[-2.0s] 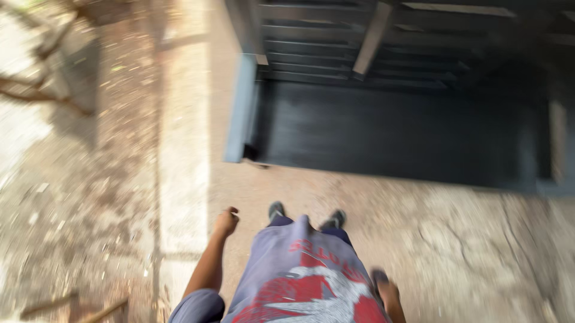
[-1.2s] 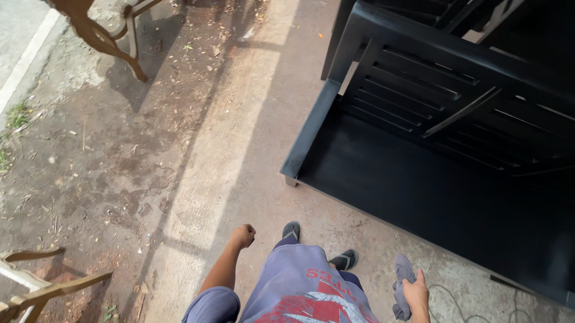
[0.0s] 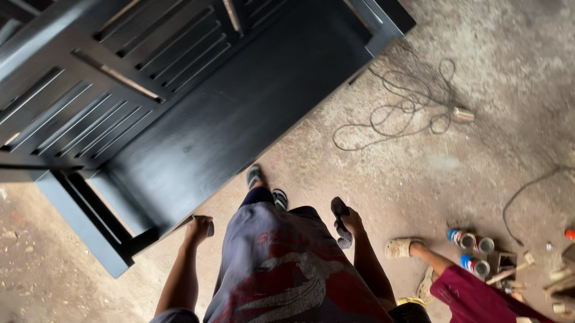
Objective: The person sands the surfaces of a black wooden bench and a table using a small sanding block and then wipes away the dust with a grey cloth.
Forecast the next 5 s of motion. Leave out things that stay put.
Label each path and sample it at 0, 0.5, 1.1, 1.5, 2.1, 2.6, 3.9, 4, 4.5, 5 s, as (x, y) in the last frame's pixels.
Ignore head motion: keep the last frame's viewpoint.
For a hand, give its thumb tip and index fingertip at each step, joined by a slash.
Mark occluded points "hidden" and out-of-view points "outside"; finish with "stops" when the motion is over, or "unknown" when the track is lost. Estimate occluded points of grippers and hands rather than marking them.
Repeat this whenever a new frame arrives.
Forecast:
grey cloth: (341, 221) (384, 207) (469, 180) (494, 182) (437, 152) (373, 147) (367, 65) (341, 89) (348, 85) (382, 45)
small folded sandpaper: (209, 227) (263, 155) (329, 107) (324, 178) (342, 144) (315, 154) (312, 88) (312, 88) (315, 87) (339, 70)
left hand: (210, 216)/(214, 214) (266, 148)/(269, 147) (334, 104)/(334, 103) (329, 167)/(326, 166) (349, 152)/(347, 141) (327, 166)/(322, 155) (321, 94)/(314, 84) (321, 94)/(313, 84) (325, 94)/(316, 83) (347, 84)/(340, 69)
right hand: (342, 214)/(336, 210) (381, 203)/(378, 196) (466, 174)/(462, 168) (490, 170)/(487, 166) (437, 145)/(430, 140) (382, 145)/(375, 145) (358, 72)/(361, 70) (334, 96)/(341, 91) (346, 86)/(352, 84) (372, 52)/(378, 47)

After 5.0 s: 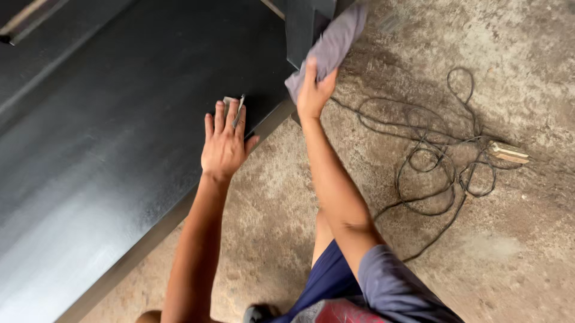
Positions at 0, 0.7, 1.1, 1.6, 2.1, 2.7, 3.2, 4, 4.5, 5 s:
grey cloth: (331, 47) (261, 47) (286, 96) (226, 168) (216, 190) (201, 221) (217, 204) (121, 228) (81, 262) (42, 296)
small folded sandpaper: (235, 108) (233, 100) (196, 142) (82, 221) (90, 217) (94, 220) (63, 256) outside hidden hidden
left hand: (261, 135)/(241, 105) (256, 135)/(226, 102) (225, 168)/(201, 145) (122, 221)/(85, 214) (117, 231)/(93, 223) (123, 238)/(98, 219) (91, 267)/(61, 248) outside outside outside
right hand: (312, 63)/(326, 53) (282, 80)/(260, 68) (303, 113)/(292, 91) (226, 181)/(209, 175) (201, 207)/(220, 188) (195, 221)/(207, 208) (205, 214)/(223, 196) (119, 254)/(118, 233) (77, 268)/(68, 253) (50, 309)/(48, 297)

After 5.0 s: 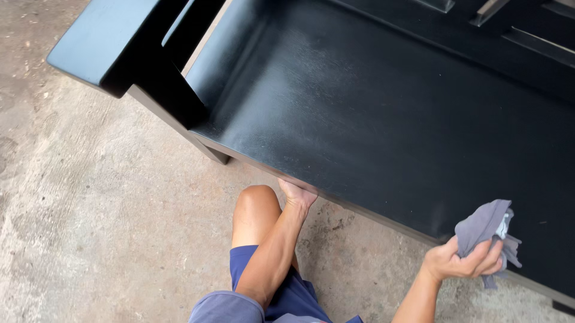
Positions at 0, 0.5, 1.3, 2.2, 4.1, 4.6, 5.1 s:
grey cloth: (487, 233) (487, 245) (511, 201) (451, 154) (455, 200) outside outside
left hand: (271, 169)/(299, 155) (295, 171)/(308, 158) (286, 141)/(314, 136) (289, 136)/(304, 134) (279, 50)/(265, 12) (354, 129)/(346, 96) (346, 129)/(344, 106)
right hand: (461, 235)/(480, 234) (466, 245)/(482, 241) (489, 211)/(510, 206) (422, 160)/(445, 148) (428, 195)/(461, 202) outside outside

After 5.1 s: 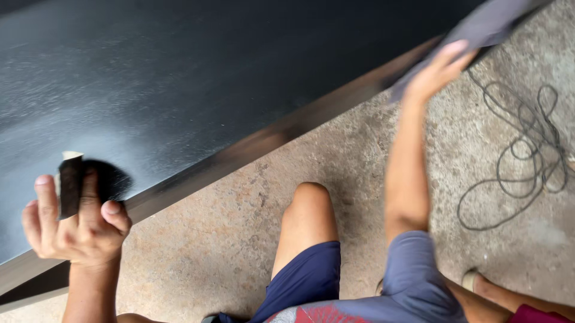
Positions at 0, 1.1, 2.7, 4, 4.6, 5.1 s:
grey cloth: (476, 31) (197, 159) outside (228, 173) (220, 185) (136, 286)
small folded sandpaper: (69, 185) outside outside outside outside outside
left hand: (104, 203)/(86, 170) outside outside outside outside outside
right hand: (459, 46)/(477, 37) (185, 177)/(172, 174) outside (231, 195)/(233, 176) (235, 205)/(227, 191) (141, 297)/(133, 258)

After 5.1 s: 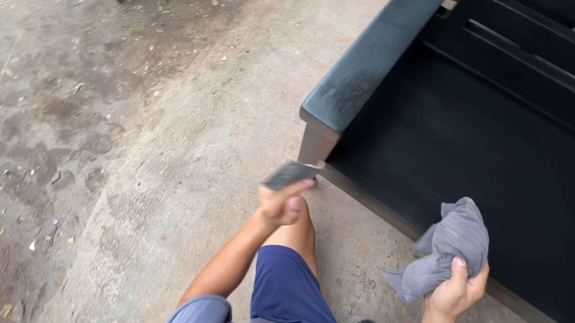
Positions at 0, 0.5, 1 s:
grey cloth: (447, 247) (513, 299) (339, 142)
small folded sandpaper: (292, 175) (344, 17) (368, 29)
left hand: (296, 191)/(307, 177) (372, 65)/(351, 19) (376, 102)/(370, 30)
right hand: (456, 258)/(472, 237) (551, 322)/(538, 274) (303, 163)/(294, 150)

